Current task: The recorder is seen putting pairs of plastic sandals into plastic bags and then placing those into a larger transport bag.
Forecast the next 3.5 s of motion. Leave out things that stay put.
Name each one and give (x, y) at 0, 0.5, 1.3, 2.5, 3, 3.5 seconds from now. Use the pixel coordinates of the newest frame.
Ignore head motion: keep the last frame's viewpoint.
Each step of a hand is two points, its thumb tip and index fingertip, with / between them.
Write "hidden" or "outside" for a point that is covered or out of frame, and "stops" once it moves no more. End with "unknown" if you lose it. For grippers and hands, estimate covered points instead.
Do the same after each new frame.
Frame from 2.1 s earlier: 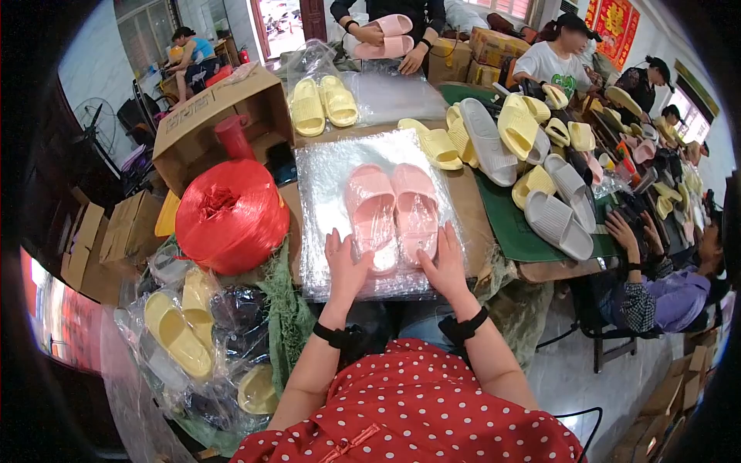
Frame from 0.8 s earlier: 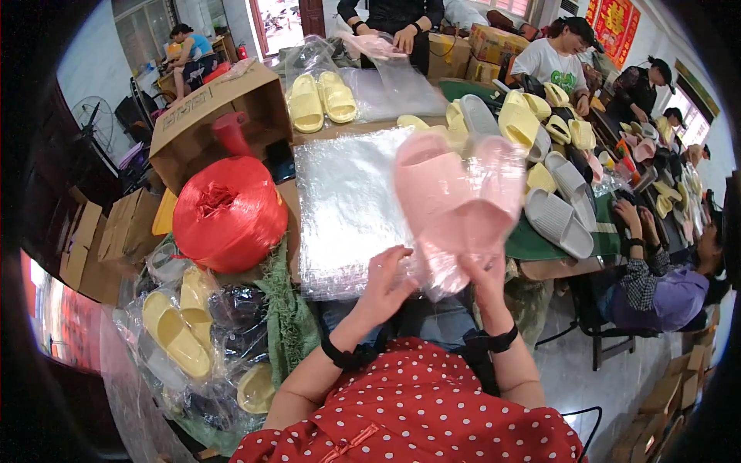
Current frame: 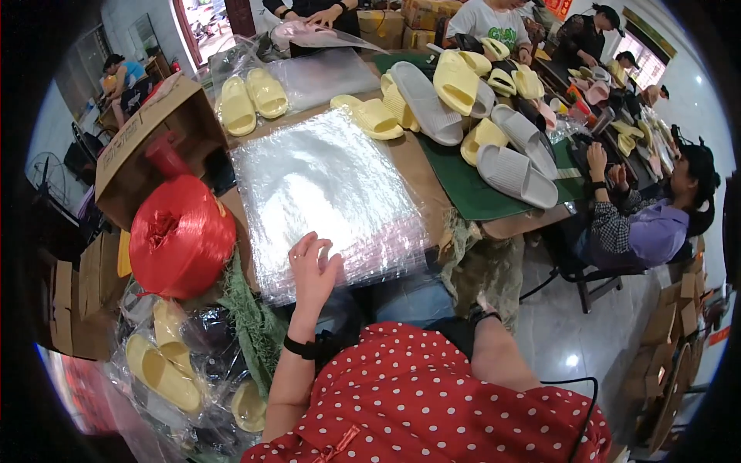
pair of gray sandals: (519, 162) (519, 162) (519, 162) (496, 179) (407, 225) (425, 225)
large olive woven sack: (484, 272) (473, 267) (509, 317) stops
right hand: (472, 269)/(471, 270) (491, 257)/(489, 258) (471, 260)/(472, 268) (519, 177)/(514, 173) (379, 218)/(380, 218) (391, 223)/(396, 218)

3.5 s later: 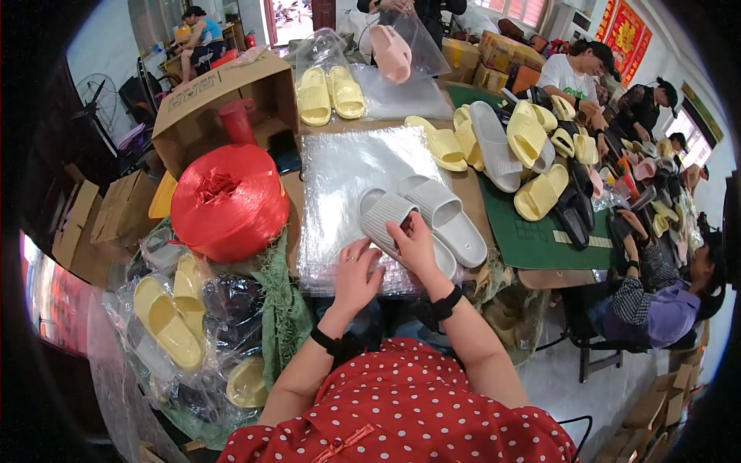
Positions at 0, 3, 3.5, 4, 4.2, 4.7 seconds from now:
pair of gray sandals: (423, 226) (508, 220) (500, 215) (522, 217) (558, 239) (571, 264)
clear plastic bag: (370, 208) (370, 208) (370, 208) (370, 208) (370, 208) (481, 194)
left hand: (381, 269)/(377, 253) (466, 258)/(465, 241) (459, 259)/(457, 241) (455, 261)/(457, 245) (446, 257)/(450, 228) (455, 267)/(457, 232)

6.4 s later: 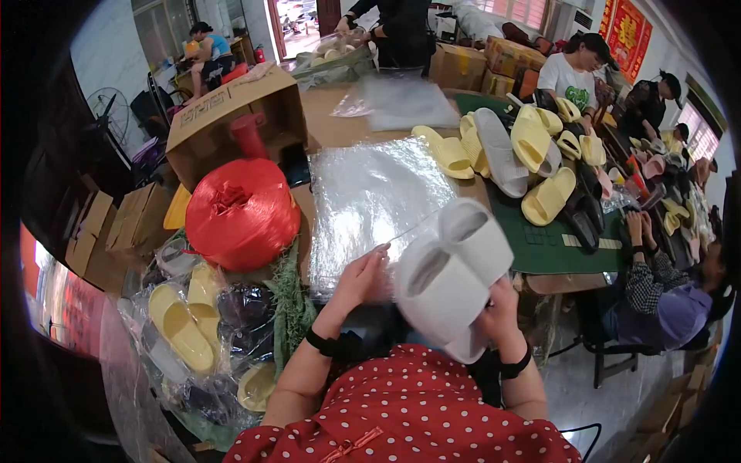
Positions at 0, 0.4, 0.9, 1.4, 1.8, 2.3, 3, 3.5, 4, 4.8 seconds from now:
pair of gray sandals: (455, 275) (452, 292) (419, 237) (395, 203) (401, 209) (401, 209) (401, 209) (403, 209) (403, 212) (407, 207)
clear plastic bag: (384, 214) (391, 213) (404, 216) (390, 215) (392, 220) (392, 219) (395, 218) (391, 216) (392, 216) (405, 209)
left hand: (377, 255)/(385, 248) (392, 269)/(402, 251) (420, 295)/(441, 275) (361, 280)/(370, 259) (344, 256)/(344, 273) (344, 270)/(347, 273) (352, 274)/(358, 266) (393, 261)/(385, 231) (386, 256)/(354, 228) (398, 246)/(375, 221)
right hand: (472, 295)/(477, 271) (455, 302)/(460, 296) (425, 246)/(429, 241) (395, 236)/(403, 216) (481, 259)/(477, 269) (466, 246)/(465, 250) (477, 247)/(475, 246) (404, 255)/(402, 232) (428, 250)/(448, 225) (432, 252)/(450, 227)

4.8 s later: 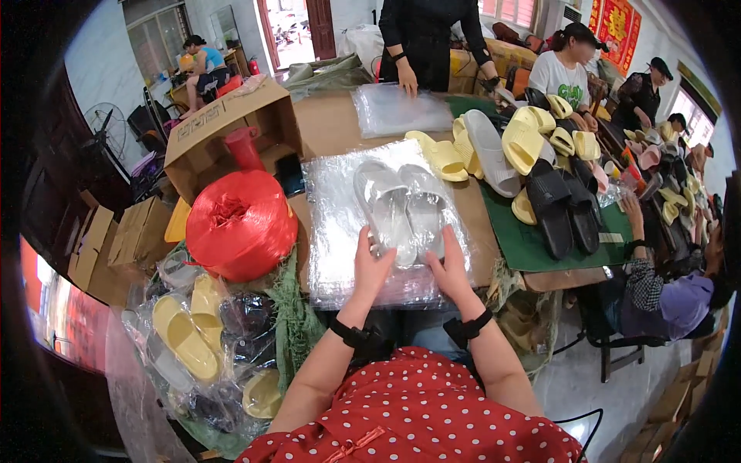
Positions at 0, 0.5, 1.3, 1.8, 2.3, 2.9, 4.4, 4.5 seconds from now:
pair of gray sandals: (402, 212) (427, 201) (631, 232) (527, 354) hidden hidden hidden hidden
clear plastic bag: (399, 214) (426, 205) (632, 235) (526, 357) hidden hidden hidden hidden
large olive woven sack: (523, 324) (523, 324) (523, 324) (523, 324) (514, 327) (517, 339) (533, 357) (530, 354)
left hand: (395, 250)/(372, 227) (399, 263)/(384, 233) (390, 265)/(384, 249) (388, 267)/(386, 259) (384, 272)/(383, 263) (384, 272)/(383, 262) (452, 360)/(477, 371) (452, 361)/(478, 371)
right hand: (429, 255)/(446, 230) (448, 248)/(459, 225) (608, 274)/(625, 275) (524, 360)/(527, 360) (514, 312)/(513, 318) (507, 340)/(513, 338) (615, 383)/(623, 385) (613, 387)/(621, 389)

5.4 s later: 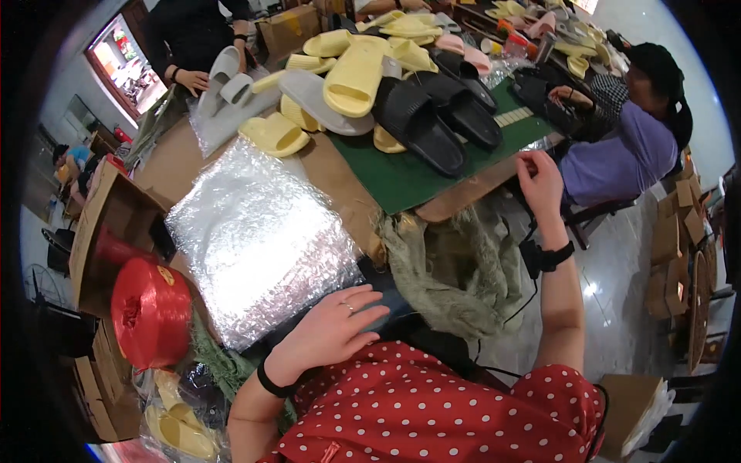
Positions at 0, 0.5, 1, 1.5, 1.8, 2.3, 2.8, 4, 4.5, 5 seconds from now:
pair of black sandals: (437, 118) (442, 113) (421, 145) (302, 217) (303, 213) (369, 197) (392, 213) (346, 253) (341, 293) (285, 239)
left hand: (373, 338)/(384, 312) (278, 305)/(247, 277) (281, 305)/(254, 277) (286, 304)/(259, 278) (287, 302)/(259, 276) (284, 307)/(260, 281) (297, 307)/(277, 274) (255, 279)/(264, 269) (273, 284)/(276, 261) (305, 309)/(312, 279)
right hand: (520, 162)/(522, 157) (445, 114)/(458, 104) (443, 155)/(450, 148) (295, 218)/(307, 188) (304, 208)/(317, 191) (375, 200)/(372, 199) (407, 224)/(403, 217) (370, 255)/(373, 236) (353, 290)/(358, 277) (298, 244)/(307, 239)

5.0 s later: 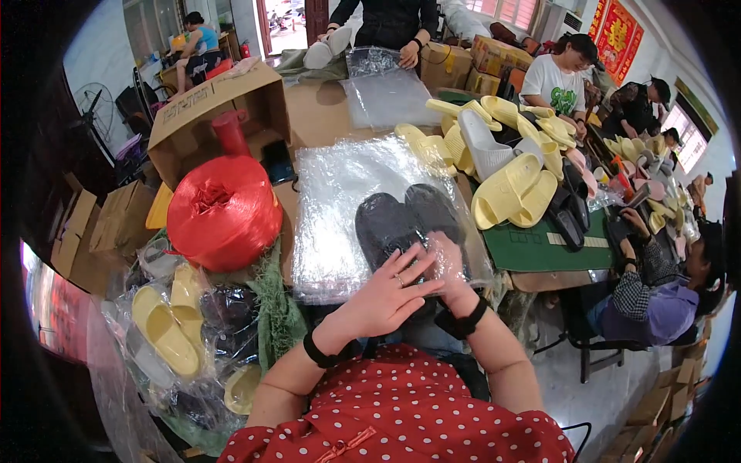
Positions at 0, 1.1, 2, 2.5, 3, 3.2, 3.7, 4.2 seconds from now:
pair of black sandals: (409, 237) (382, 213) (387, 213) (388, 215) (388, 211) (386, 212) (386, 212) (395, 212)
clear plastic bag: (388, 218) (379, 222) (382, 222) (379, 222) (378, 219) (372, 219) (377, 214) (392, 214)
left hand: (417, 299)/(442, 280) (346, 271)/(341, 278) (329, 268)/(332, 268) (335, 279)/(340, 270) (382, 276)/(383, 246) (379, 275)/(373, 242) (373, 256)/(346, 234) (378, 253)/(357, 228)
right hand: (416, 248)/(424, 248) (469, 250)/(469, 255) (468, 249)/(466, 251) (465, 258)/(466, 247) (393, 271)/(402, 237) (423, 262)/(439, 234) (425, 259)/(439, 234) (430, 261)/(444, 237)

